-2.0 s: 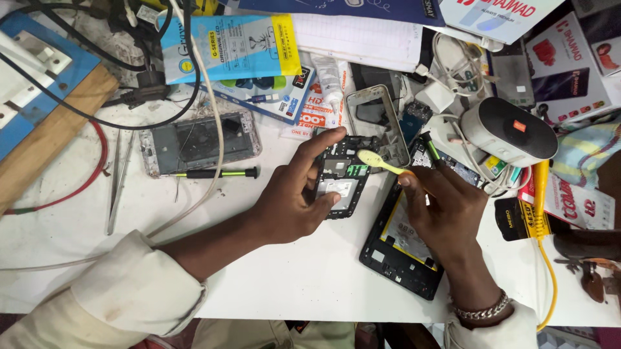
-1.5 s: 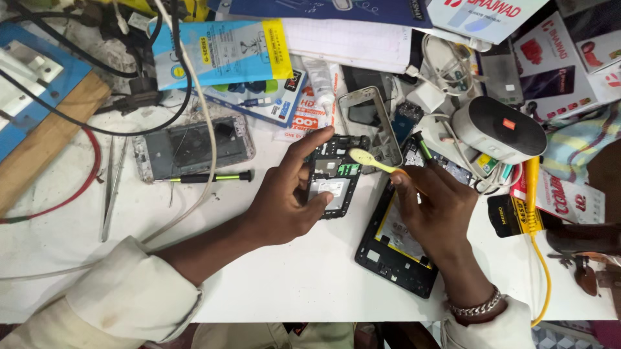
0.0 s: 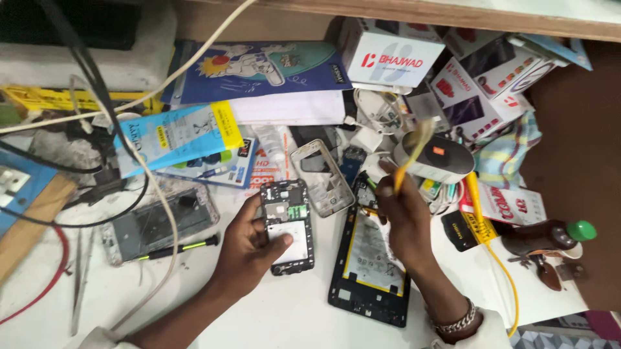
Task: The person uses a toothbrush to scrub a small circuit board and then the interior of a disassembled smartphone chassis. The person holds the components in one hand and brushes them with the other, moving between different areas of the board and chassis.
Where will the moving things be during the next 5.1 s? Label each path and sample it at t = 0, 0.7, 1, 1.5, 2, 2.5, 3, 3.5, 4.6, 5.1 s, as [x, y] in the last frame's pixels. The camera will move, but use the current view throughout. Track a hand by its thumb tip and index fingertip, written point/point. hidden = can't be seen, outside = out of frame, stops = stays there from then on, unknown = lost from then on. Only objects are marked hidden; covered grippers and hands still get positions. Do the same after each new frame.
yellow and orange toothbrush: [404, 167] [336, 200] [340, 200] [343, 198] [513, 167] [330, 203] [331, 200] [331, 202] [328, 212] [328, 211]
left hand: [289, 238]/[278, 196] [293, 242]/[268, 183] [293, 244]/[271, 187] [290, 240]/[268, 186] [290, 235]/[257, 180] [296, 238]/[267, 179] [288, 237]/[261, 178] [291, 239]/[270, 179] [282, 231]/[258, 172] [281, 233]/[257, 175]
right hand: [382, 191]/[380, 168] [354, 214]/[340, 185] [361, 211]/[346, 183] [370, 204]/[354, 180] [483, 167]/[489, 157] [359, 218]/[348, 201] [355, 212]/[337, 191] [356, 204]/[340, 190] [360, 209]/[343, 198] [355, 205]/[342, 199]

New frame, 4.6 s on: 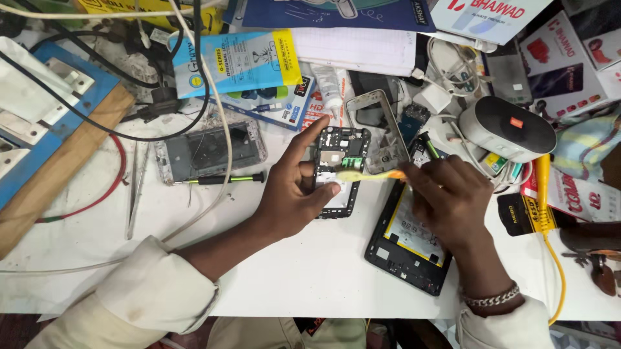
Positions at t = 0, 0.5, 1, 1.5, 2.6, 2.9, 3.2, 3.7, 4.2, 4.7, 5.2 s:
black smartphone chassis with green circuit board: [341, 172] [339, 172] [343, 172] [344, 175] [333, 163] [331, 161] [335, 163] [338, 166] stops
yellow and orange toothbrush: [387, 175] [387, 175] [386, 173] [385, 168] [398, 160] [391, 163] [397, 155] [409, 149] [424, 145] [400, 158] [394, 171]
left hand: [337, 187]/[321, 118] [335, 188]/[320, 120] [339, 190]/[323, 120] [340, 192]/[328, 123] [335, 179]/[304, 111] [336, 184]/[300, 111] [339, 185]/[307, 109] [338, 189]/[316, 117] [340, 186]/[317, 114] [338, 187]/[313, 113] [339, 191]/[319, 117]
right hand: [424, 179]/[410, 163] [419, 173]/[407, 163] [416, 179]/[403, 164] [408, 181]/[397, 161] [421, 170]/[411, 153] [410, 174]/[403, 154] [408, 169]/[407, 145] [431, 160]/[420, 140] [438, 156]/[435, 138] [426, 168]/[412, 148] [411, 182]/[399, 160]

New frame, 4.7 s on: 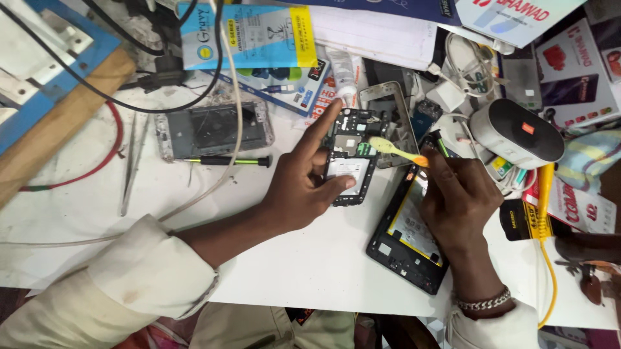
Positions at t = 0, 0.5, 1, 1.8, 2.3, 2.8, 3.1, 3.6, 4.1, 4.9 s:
black smartphone chassis with green circuit board: [353, 157] [354, 162] [354, 161] [358, 159] [344, 155] [316, 124] [309, 121] [348, 157] [323, 131] [312, 121]
yellow and orange toothbrush: [413, 158] [406, 170] [405, 168] [405, 164] [396, 170] [395, 171] [397, 169] [411, 160] [400, 163] [395, 173]
left hand: [349, 182]/[331, 103] [350, 187]/[336, 108] [349, 183]/[336, 105] [356, 178]/[349, 129] [344, 163]/[334, 126] [315, 133]/[294, 99] [317, 135]/[283, 94] [353, 177]/[333, 115] [338, 154]/[293, 92] [324, 138]/[282, 87]
right hand: [437, 170]/[427, 149] [422, 183]/[412, 160] [412, 174]/[414, 167] [405, 171]/[411, 167] [401, 177]/[403, 167] [400, 179]/[404, 167] [402, 175]/[405, 167] [411, 166]/[418, 165] [407, 170]/[411, 164] [405, 176]/[410, 170]

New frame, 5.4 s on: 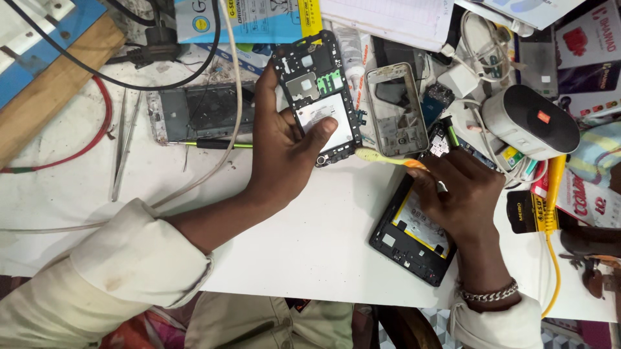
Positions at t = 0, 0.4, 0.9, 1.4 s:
black smartphone chassis with green circuit board: [319, 99] [335, 113] [355, 136] [334, 111]
yellow and orange toothbrush: [406, 162] [413, 159] [426, 150] [408, 161]
left hand: [331, 118]/[285, 58] [341, 135]/[309, 72] [361, 157]/[339, 83] [340, 132]/[307, 65]
right hand: [414, 167]/[423, 161] [424, 165]/[429, 158] [431, 159]/[438, 158] [417, 166]/[422, 159]

